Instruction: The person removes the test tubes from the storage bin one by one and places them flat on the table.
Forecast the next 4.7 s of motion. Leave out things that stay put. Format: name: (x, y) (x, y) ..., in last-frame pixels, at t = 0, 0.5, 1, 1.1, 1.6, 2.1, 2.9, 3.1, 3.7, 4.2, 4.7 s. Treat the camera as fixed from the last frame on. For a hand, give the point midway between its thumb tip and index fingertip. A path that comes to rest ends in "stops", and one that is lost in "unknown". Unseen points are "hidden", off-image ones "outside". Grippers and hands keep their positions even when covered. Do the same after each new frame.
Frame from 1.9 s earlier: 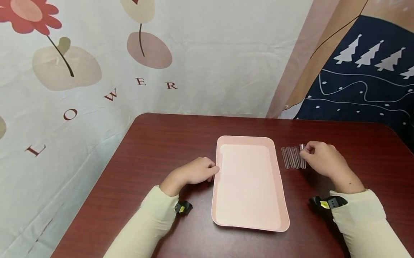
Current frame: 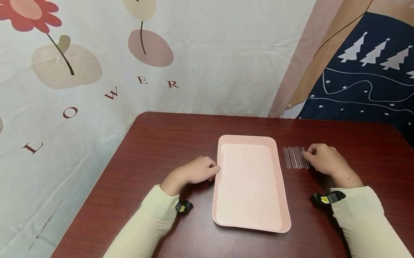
right hand: (300, 157) (300, 156) (298, 153) (297, 152) (282, 150) (263, 153) (239, 159) (234, 160) (226, 163) (222, 168) (221, 170)

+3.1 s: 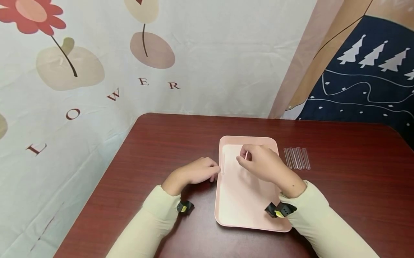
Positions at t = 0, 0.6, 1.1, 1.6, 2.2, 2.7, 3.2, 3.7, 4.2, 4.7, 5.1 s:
clear test tube: hidden hidden (224, 160) (224, 160) (224, 160) (223, 160) (224, 160) (225, 159) (225, 157) (230, 152) (235, 149)
right hand: (235, 160) (227, 164) (223, 169) (223, 170) (221, 170) (222, 170) (224, 172) (225, 171) (226, 170) (230, 163) (235, 162)

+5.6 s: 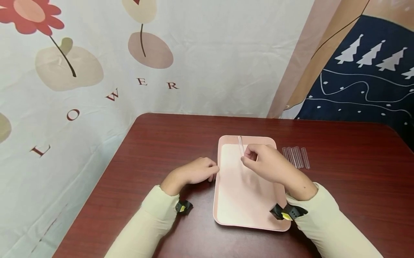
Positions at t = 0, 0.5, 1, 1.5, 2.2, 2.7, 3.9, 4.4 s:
clear test tube: (241, 147) (254, 146) (268, 147) (279, 149) (290, 150) (297, 150) (312, 152) (310, 157)
right hand: (240, 161) (252, 162) (264, 163) (277, 164) (285, 164) (293, 162) (306, 162) (307, 165)

